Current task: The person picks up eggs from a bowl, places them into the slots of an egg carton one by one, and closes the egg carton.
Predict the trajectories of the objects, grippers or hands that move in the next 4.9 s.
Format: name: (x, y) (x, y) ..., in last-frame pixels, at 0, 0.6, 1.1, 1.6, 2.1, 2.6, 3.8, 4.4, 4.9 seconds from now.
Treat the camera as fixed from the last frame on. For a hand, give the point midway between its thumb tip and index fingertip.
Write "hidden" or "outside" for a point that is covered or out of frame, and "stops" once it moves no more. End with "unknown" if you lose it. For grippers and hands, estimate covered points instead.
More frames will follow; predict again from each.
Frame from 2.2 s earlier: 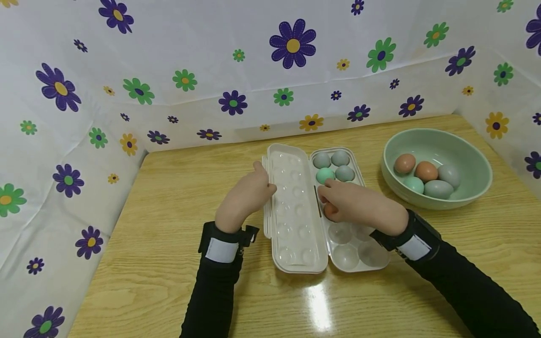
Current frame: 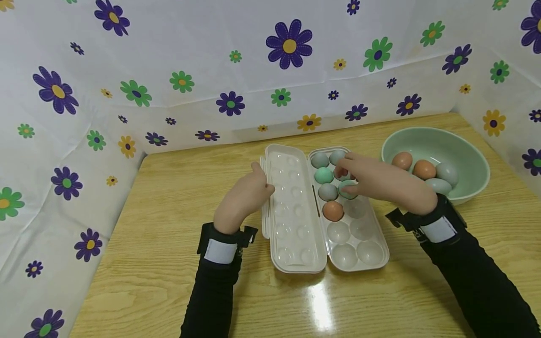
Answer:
gray egg: (447, 173) (447, 173) (447, 173) (447, 173) (447, 174) (441, 166) (435, 151) (424, 147) (406, 155)
right hand: (328, 185) (370, 150) (404, 142) (418, 159) (418, 173) (418, 169) (412, 153) (401, 150) (379, 158)

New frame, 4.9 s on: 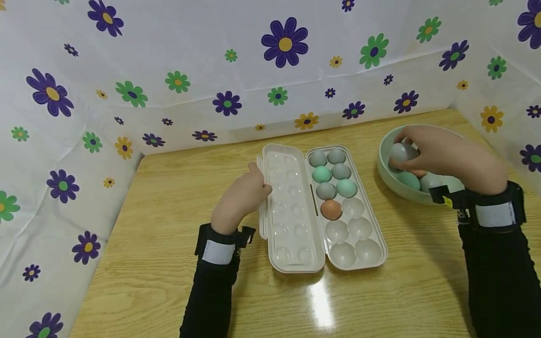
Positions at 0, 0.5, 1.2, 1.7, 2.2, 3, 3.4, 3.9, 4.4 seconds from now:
gray egg: (402, 153) (383, 167) (361, 190) (356, 204) stops
right hand: (376, 156) (361, 169) (343, 193) (341, 203) (339, 204) (338, 204) (338, 205) (339, 203) (342, 185)

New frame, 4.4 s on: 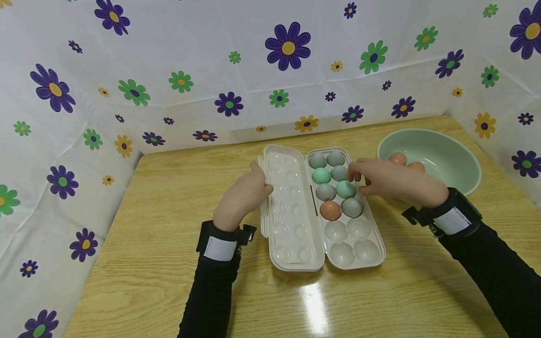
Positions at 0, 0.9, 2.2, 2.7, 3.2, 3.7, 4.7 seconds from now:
brown egg: (397, 161) (397, 161) (394, 163) (397, 156) (402, 148) (407, 149) (410, 146)
right hand: (341, 186) (361, 148) (376, 166) (378, 160) (382, 153) (386, 152) (388, 150)

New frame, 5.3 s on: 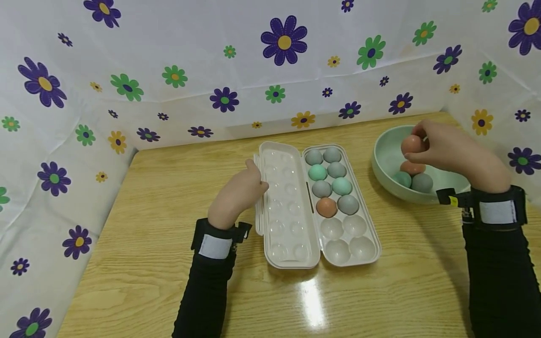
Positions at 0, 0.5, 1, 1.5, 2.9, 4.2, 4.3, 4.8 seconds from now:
brown egg: (413, 146) (411, 144) (408, 144) (403, 146) (392, 151) (378, 159) stops
right hand: (390, 148) (386, 146) (381, 143) (381, 148) (372, 151) (358, 160) stops

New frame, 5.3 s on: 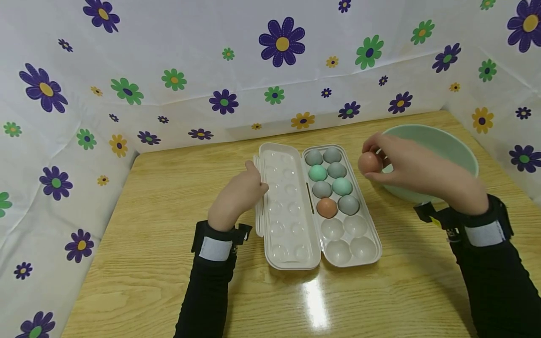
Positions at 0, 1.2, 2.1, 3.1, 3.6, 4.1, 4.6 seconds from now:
brown egg: (370, 164) (351, 181) (341, 194) (332, 214) (331, 221) (332, 227) (332, 228)
right hand: (352, 164) (334, 182) (325, 197) (316, 216) (316, 219) (318, 224) (317, 224)

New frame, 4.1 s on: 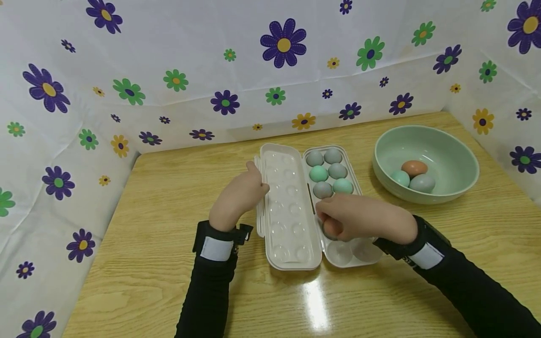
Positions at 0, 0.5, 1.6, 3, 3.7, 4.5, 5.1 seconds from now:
right hand: (319, 225) (318, 225) (318, 223) (368, 158) (390, 147) (392, 159) (394, 167)

